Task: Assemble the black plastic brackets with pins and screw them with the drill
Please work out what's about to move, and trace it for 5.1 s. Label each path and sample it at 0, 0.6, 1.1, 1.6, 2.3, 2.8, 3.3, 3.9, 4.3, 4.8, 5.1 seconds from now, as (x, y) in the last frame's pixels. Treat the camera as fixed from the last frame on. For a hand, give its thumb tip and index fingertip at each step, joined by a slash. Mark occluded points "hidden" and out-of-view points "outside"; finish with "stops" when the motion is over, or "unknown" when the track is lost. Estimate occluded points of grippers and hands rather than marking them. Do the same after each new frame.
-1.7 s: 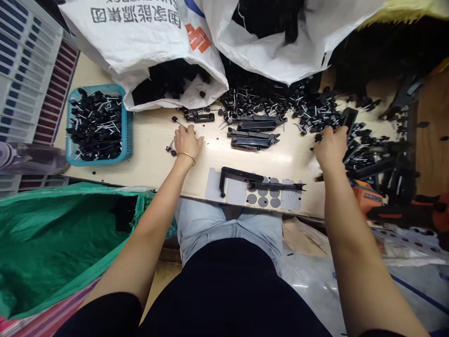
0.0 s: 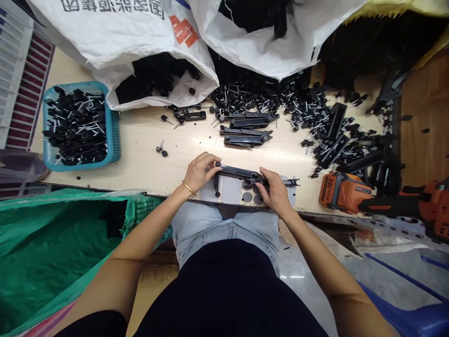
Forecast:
black folding bracket assembly: (251, 177) (252, 177) (252, 176) (253, 178) (243, 236) (245, 213) (264, 181) (246, 151) (246, 148) (242, 148) (242, 148)
left hand: (223, 166)/(221, 162) (220, 184)/(215, 165) (220, 182)/(216, 163) (212, 187)/(233, 169) (236, 250)/(251, 218) (256, 245)/(267, 187) (276, 196)/(279, 166) (262, 164)/(264, 143) (255, 156)/(262, 141) unknown
right hand: (256, 183)/(255, 168) (231, 176)/(217, 161) (234, 174)/(218, 163) (257, 187)/(258, 177) (245, 264)/(261, 254) (248, 234)/(245, 228) (284, 161)/(276, 161) (257, 49)/(253, 46) (220, 74)/(216, 75) (246, 75)/(252, 61) (272, 76)/(279, 62)

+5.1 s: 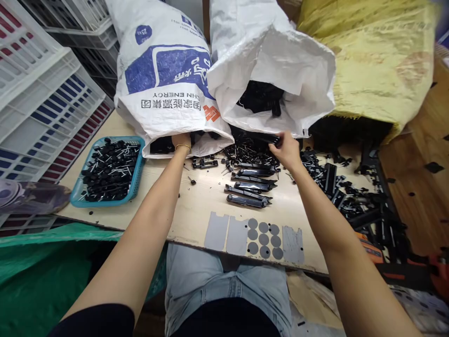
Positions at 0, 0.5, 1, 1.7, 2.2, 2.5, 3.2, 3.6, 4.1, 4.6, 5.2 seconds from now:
short black hinge link: hidden (221, 224) (222, 226) (228, 224) (230, 222) (230, 223) (231, 221) (229, 228) stops
long black bracket housing: (270, 141) (272, 237) (246, 233) (242, 229) stops
left hand: (191, 126)/(188, 125) (224, 226)/(225, 216) (226, 226)/(226, 219) (232, 223)/(231, 215) (232, 224)/(230, 215) (231, 224)/(230, 214) (233, 220)/(236, 212) (233, 226)/(234, 215) (234, 227)/(235, 214) (232, 229)/(234, 216) (233, 231)/(233, 217)
right hand: (269, 146)/(274, 137) (288, 229)/(285, 217) (252, 240)/(250, 228) (242, 237)/(238, 222) (241, 238)/(237, 218) stops

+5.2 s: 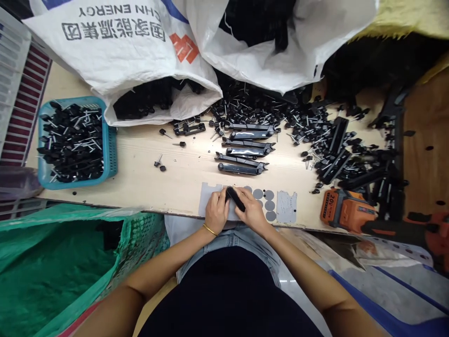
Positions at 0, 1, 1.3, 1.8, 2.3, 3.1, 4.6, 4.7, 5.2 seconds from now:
short black hinge link: (227, 196) (240, 216) (245, 223) (248, 239) (248, 253) (245, 255) (221, 205) stops
long black bracket housing: (236, 199) (251, 207) (242, 192) (241, 209) (243, 221) (244, 221) (231, 191) stops
black forked bracket arm: hidden (320, 112) (336, 137) (272, 181) (271, 192) (272, 196) (269, 194) (269, 194) (268, 198)
left hand: (228, 200)/(228, 186) (247, 202)/(247, 201) (246, 195)/(245, 193) (245, 215)/(246, 205) (242, 223)/(244, 212) (243, 224)/(244, 217) (238, 192)/(242, 183) (239, 193)/(242, 184) (242, 197)/(247, 187)
right hand: (239, 206)/(230, 187) (322, 96)/(330, 100) (327, 137)/(328, 140) (262, 186)/(257, 190) (260, 193)/(250, 204) (260, 197)/(252, 205) (245, 198)/(248, 184) (246, 197)/(246, 184) (272, 176)/(268, 173)

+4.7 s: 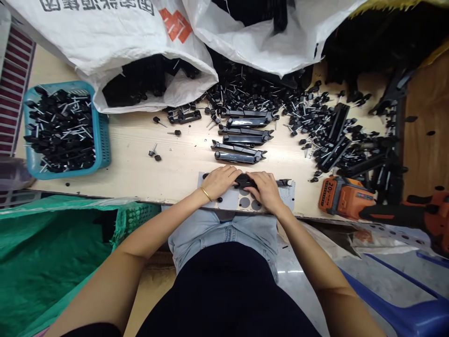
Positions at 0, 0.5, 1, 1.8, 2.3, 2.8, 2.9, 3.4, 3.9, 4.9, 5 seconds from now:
short black hinge link: (218, 194) (218, 197) (218, 191) (218, 191) (218, 193) (218, 187) (220, 188) (220, 184) (218, 187) (247, 236) (245, 239)
long black bracket housing: (228, 180) (229, 180) (230, 179) (231, 178) (233, 179) (227, 179) (229, 177) (230, 178) (226, 177) (239, 209) (239, 212)
black forked bracket arm: (267, 183) (265, 187) (268, 187) (269, 185) (270, 186) (267, 186) (267, 185) (269, 185) (266, 188) (271, 172) (264, 172)
metal pin with black knob: (176, 132) (176, 132) (176, 130) (204, 171) hidden hidden hidden hidden hidden hidden hidden
metal pin with black knob: hidden hidden (299, 150) (252, 178) hidden hidden hidden hidden hidden hidden hidden
left hand: (236, 182)/(239, 174) (239, 187)/(244, 176) (182, 141)/(185, 133) (207, 174)/(209, 169) (211, 180)/(213, 176) (217, 192)/(202, 170) (222, 197)/(204, 176) (224, 198)/(207, 175) (221, 196)/(203, 173) (251, 221)/(247, 205) (248, 221)/(246, 206)
right hand: (243, 186)/(244, 173) (270, 164)/(266, 162) (292, 148)/(294, 143) (251, 180)/(250, 178) (251, 192)/(250, 173) (228, 194)/(220, 176) (222, 187)/(208, 175) (227, 180)/(208, 169) (230, 189)/(214, 174) (261, 183)/(256, 199) (255, 184)/(253, 200)

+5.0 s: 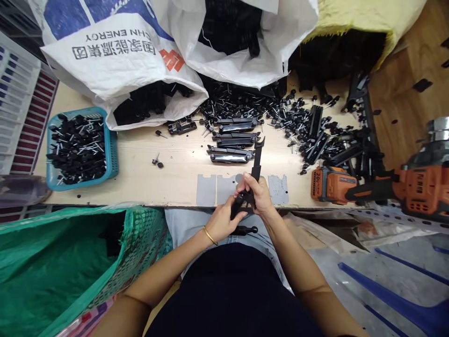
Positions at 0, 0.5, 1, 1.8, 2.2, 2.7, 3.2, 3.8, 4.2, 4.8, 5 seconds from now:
long black bracket housing: (236, 206) (229, 211) (230, 215) (227, 216) (223, 190) (220, 217) (228, 200) (229, 175) stops
black forked bracket arm: (256, 168) (258, 170) (259, 173) (259, 175) (241, 173) (240, 220) (247, 195) (234, 166) stops
short black hinge link: (184, 126) (184, 126) (184, 126) (184, 126) (184, 126) (184, 126) (184, 126) (184, 126) (184, 126) (188, 120) (187, 145)
long black bracket housing: hidden hidden hidden hidden hidden hidden hidden (274, 87) (266, 103) (273, 102) (285, 104)
left hand: (245, 212)/(242, 199) (228, 194)/(242, 191) (231, 197)/(242, 189) (237, 209)/(245, 192) (227, 197)/(225, 175) (227, 223)/(230, 210) (240, 206)/(234, 180) (253, 177)/(253, 162) (246, 173)/(248, 160) (189, 123)/(188, 119) (193, 149)/(189, 144)
right hand: (244, 172)/(246, 189) (243, 176)/(241, 192) (245, 179)/(240, 196) (251, 173)/(248, 189) (249, 176)/(255, 168) (230, 233)/(239, 237) (224, 169)/(220, 168) (269, 88)/(274, 85) (276, 109)/(276, 103) (276, 111)/(281, 103) (281, 123)/(289, 111)

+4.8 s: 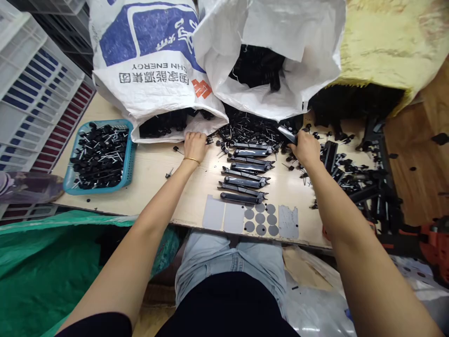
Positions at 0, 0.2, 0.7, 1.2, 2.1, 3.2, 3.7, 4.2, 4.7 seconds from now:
short black hinge link: (205, 140) (202, 165) (227, 214) (228, 212) (231, 216) (235, 212) (235, 216) (231, 216) (235, 218)
long black bracket housing: (288, 135) (301, 141) (243, 219) (241, 217) (241, 222) (242, 222) (243, 223) (245, 232) (248, 239)
left hand: (206, 144)/(206, 140) (207, 171)/(204, 166) (231, 213)/(230, 206) (231, 213)/(230, 205) (234, 217)/(231, 209) (240, 214)/(241, 209) (241, 213)/(242, 208) (231, 217)/(237, 205) (248, 227)/(247, 229)
right hand: (291, 144)/(296, 136) (297, 157)/(305, 148) (243, 228)/(242, 214) (241, 227)/(238, 208) (239, 231)/(240, 206) (240, 232)/(241, 205) (242, 232)/(244, 205) (292, 160)/(287, 162) unknown

